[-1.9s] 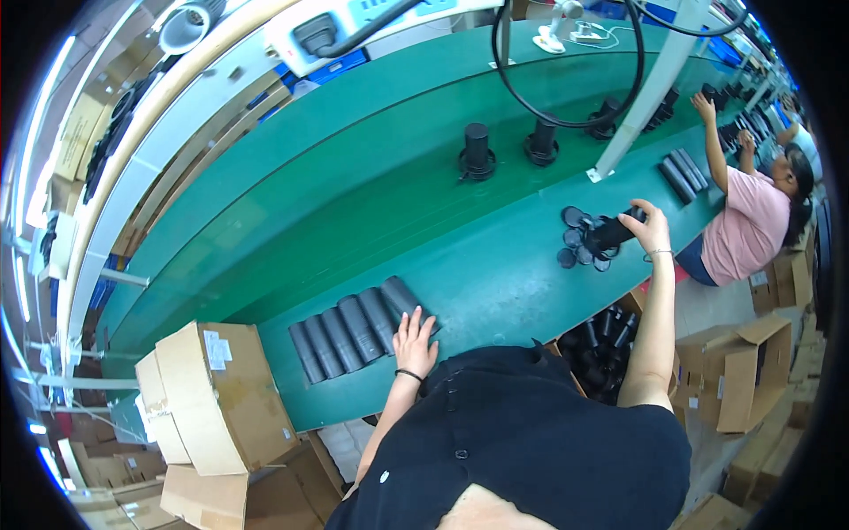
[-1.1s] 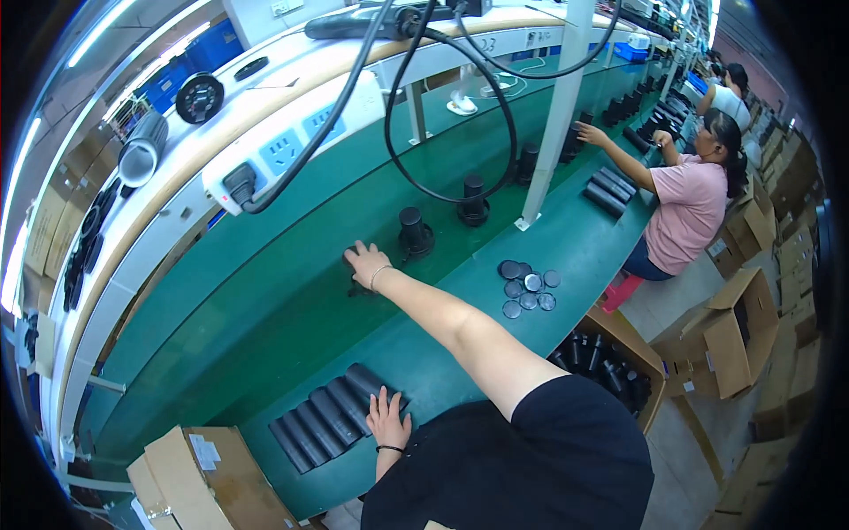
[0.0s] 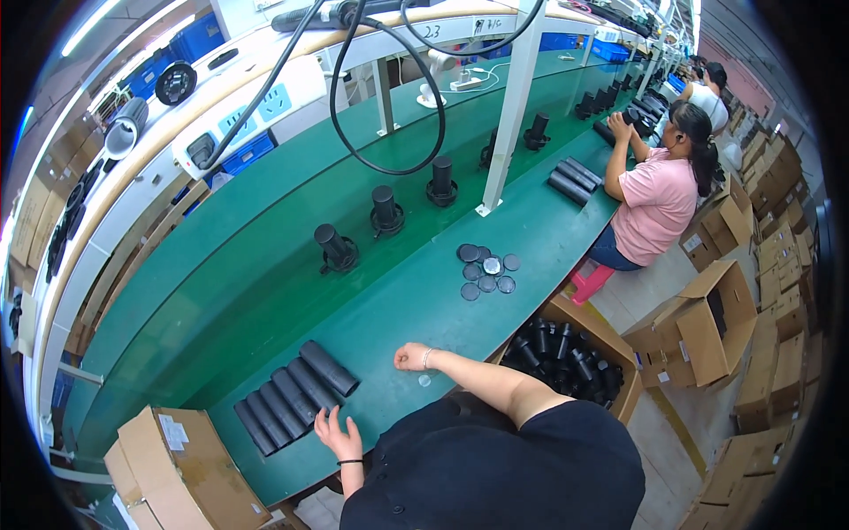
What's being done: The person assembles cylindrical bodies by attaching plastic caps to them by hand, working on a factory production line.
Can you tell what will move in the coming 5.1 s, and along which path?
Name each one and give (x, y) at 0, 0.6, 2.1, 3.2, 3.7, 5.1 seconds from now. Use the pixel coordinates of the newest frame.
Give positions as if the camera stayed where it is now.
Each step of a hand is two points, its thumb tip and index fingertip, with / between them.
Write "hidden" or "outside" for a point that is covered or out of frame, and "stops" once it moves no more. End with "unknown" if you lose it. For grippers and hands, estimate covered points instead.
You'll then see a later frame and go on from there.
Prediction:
left hand: (349, 422)/(338, 410) (361, 509)/(355, 507) outside outside outside outside
right hand: (397, 367)/(397, 367) (398, 374)/(398, 369) (353, 505)/(343, 505) (361, 521)/(360, 520) (358, 525)/(358, 524) (355, 517)/(357, 517)

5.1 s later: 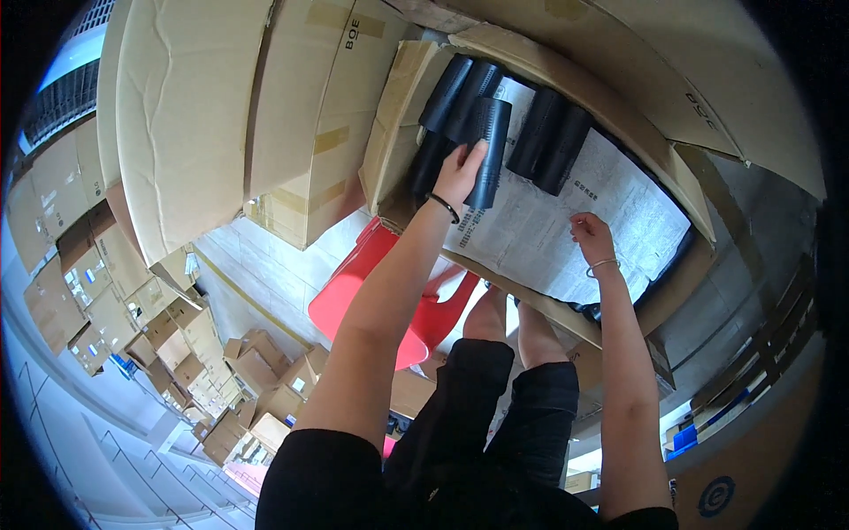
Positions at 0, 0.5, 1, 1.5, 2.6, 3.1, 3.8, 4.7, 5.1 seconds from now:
black perforated tube: (487, 151) (520, 124) (488, 211) (353, 510) outside outside outside outside outside
black perforated tube: (535, 132) (535, 132) (529, 207) (448, 453) outside outside outside outside outside
black perforated tube: (562, 150) (565, 149) (564, 229) (566, 431) (529, 525) (561, 504) (588, 496) (579, 523) (579, 523)
row of black tubes: (604, 520) (604, 520) (604, 520) (604, 520) (604, 520) (615, 497) (656, 469) (638, 506) (638, 506)
left hand: (484, 142)/(489, 154) (517, 110)/(527, 124) (455, 192)/(503, 186) (342, 392)/(435, 411) outside outside outside outside outside/(614, 525)
right hand: (574, 226)/(572, 221) (568, 149)/(574, 143) (573, 224)/(565, 205) (621, 391)/(567, 345) (535, 517)/(537, 510) (564, 498)/(563, 494) (590, 492)/(590, 486) outside outside/(565, 524)

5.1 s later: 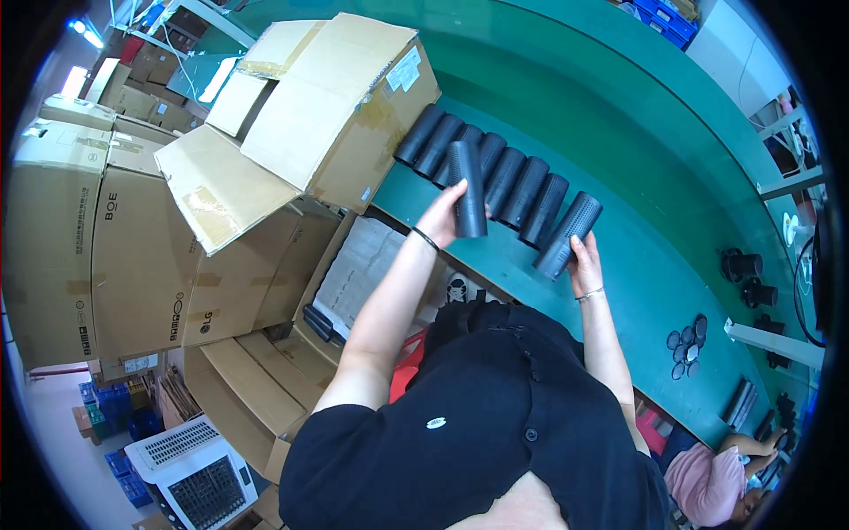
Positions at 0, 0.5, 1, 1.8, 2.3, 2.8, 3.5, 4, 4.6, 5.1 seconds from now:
black perforated tube: (467, 188) (475, 141) (465, 151) (465, 151) (465, 151) (465, 151) (465, 151) (465, 151) (461, 153) (448, 142)
black perforated tube: (568, 235) (572, 228) (557, 224) (557, 223) (572, 226) (640, 223) (730, 245) stops
black perforated tube: (544, 211) (544, 211) (544, 211) (544, 211) (544, 211) (544, 211) (544, 211) (545, 214) (602, 209) (669, 183)
left hand: (464, 181)/(479, 188) (482, 166)/(458, 145) (441, 185)/(420, 153) (433, 312)/(431, 313) (448, 288)/(445, 284) (426, 331)/(422, 329) (426, 340)/(423, 340) (440, 255)/(439, 252) (447, 187)/(428, 165) (455, 168)/(428, 149)
right hand: (576, 237)/(577, 223) (570, 223)/(590, 218) (555, 226)/(572, 224) (568, 245)/(583, 237) (544, 249)/(584, 232) (630, 243)/(625, 239) (648, 231)/(663, 219) (530, 233)/(568, 214) (606, 226)/(600, 215) (653, 204)/(679, 193)

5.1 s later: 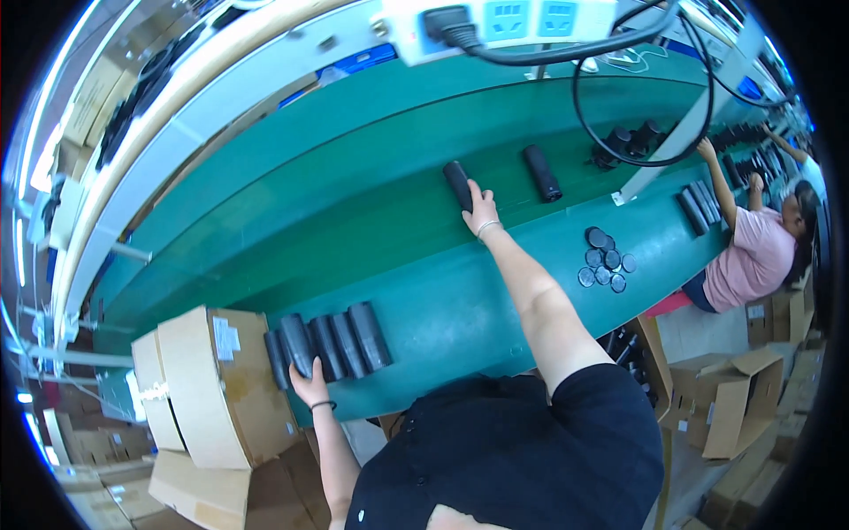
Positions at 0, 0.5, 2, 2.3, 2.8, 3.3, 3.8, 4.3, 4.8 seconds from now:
black perforated tube: (297, 346) (370, 341) (414, 327) (410, 330) (405, 325) (432, 192) (427, 207) stops
black perforated tube: (460, 187) (474, 191) (474, 191) (474, 191) (474, 191) (474, 191) (490, 179) (507, 185) (507, 185)
left hand: (317, 359)/(292, 361) (367, 360)/(374, 353) (434, 363)/(414, 343) (432, 363)/(414, 344) (409, 346)/(418, 341) (385, 416)/(388, 415) (413, 442)/(411, 444) (446, 470)/(445, 474) (436, 465)/(437, 467)
right hand: (468, 214)/(476, 181) (413, 312)/(411, 291) (419, 308)/(412, 302) (416, 307)/(410, 302) (415, 327)/(408, 314) (435, 212)/(449, 184) (497, 192)/(510, 169) (460, 214)/(458, 195) (377, 329)/(388, 288)

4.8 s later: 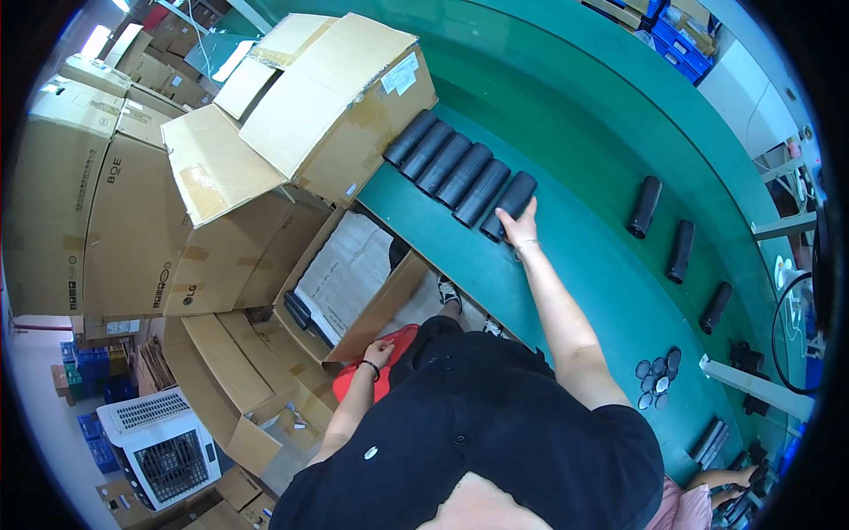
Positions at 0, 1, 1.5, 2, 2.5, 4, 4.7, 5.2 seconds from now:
red plastic stool: (369, 367) (369, 367) (369, 367) (369, 367) (387, 392) (378, 362) stops
newspaper sheet: (345, 272) (345, 272) (345, 272) (345, 272) (366, 283) (198, 353) (249, 394) (250, 386)
left hand: (393, 345)/(390, 346) (420, 394)/(417, 397) (395, 359)/(398, 362) (381, 375)/(365, 369) (399, 394)/(379, 403) (187, 419)/(190, 419) (246, 411)/(253, 411) (251, 408)/(261, 428)
right hand: (500, 210)/(538, 197) (458, 235)/(451, 232) (437, 278)/(435, 275) (416, 254)/(419, 252) (399, 230)/(404, 215) (371, 286)/(368, 281) (393, 316)/(398, 310) (382, 327)/(385, 320)

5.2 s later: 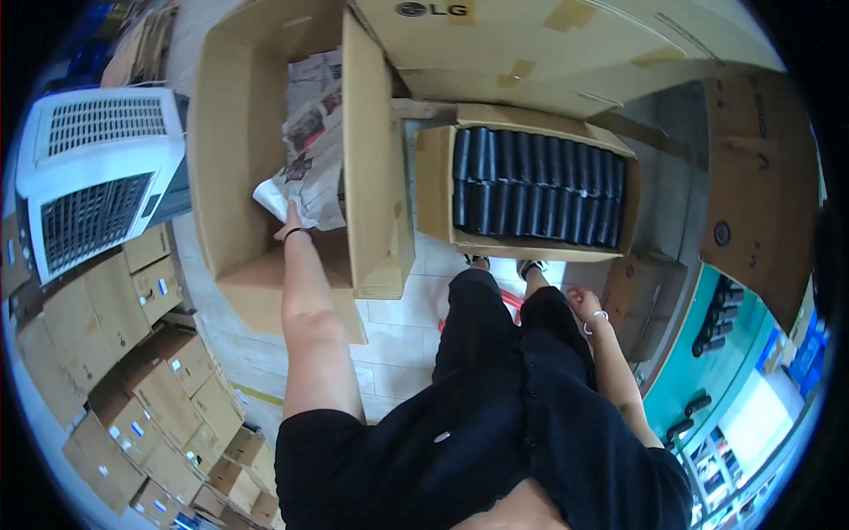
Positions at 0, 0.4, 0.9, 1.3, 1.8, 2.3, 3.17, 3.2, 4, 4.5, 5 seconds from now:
newspaper sheet: (308, 166) (343, 142) hidden hidden hidden hidden hidden hidden hidden hidden hidden
bunch of black perforated tubes: (533, 212) (533, 212) (533, 212) (533, 212) (544, 209) (544, 208) (544, 210) (543, 211) (547, 210) (565, 234) (616, 331)
left hand: (290, 201)/(275, 231) (315, 202)/(276, 193) (469, 247)/(466, 242) (475, 223)/(458, 217) (486, 216)/(472, 211) (513, 218)/(491, 200) (513, 216)/(508, 211) (512, 217)/(508, 212) (525, 223)/(524, 217) (539, 246)/(538, 238) (597, 312)/(588, 298)
right hand: (568, 299)/(570, 291) (569, 297)/(569, 293) (560, 276)/(560, 272) (565, 264)/(563, 261) (574, 226)/(590, 214) (558, 229)/(576, 212) (564, 220)/(558, 220) (564, 220)/(557, 221) (564, 230)/(551, 222) (581, 255)/(558, 244) (613, 326)/(596, 310)

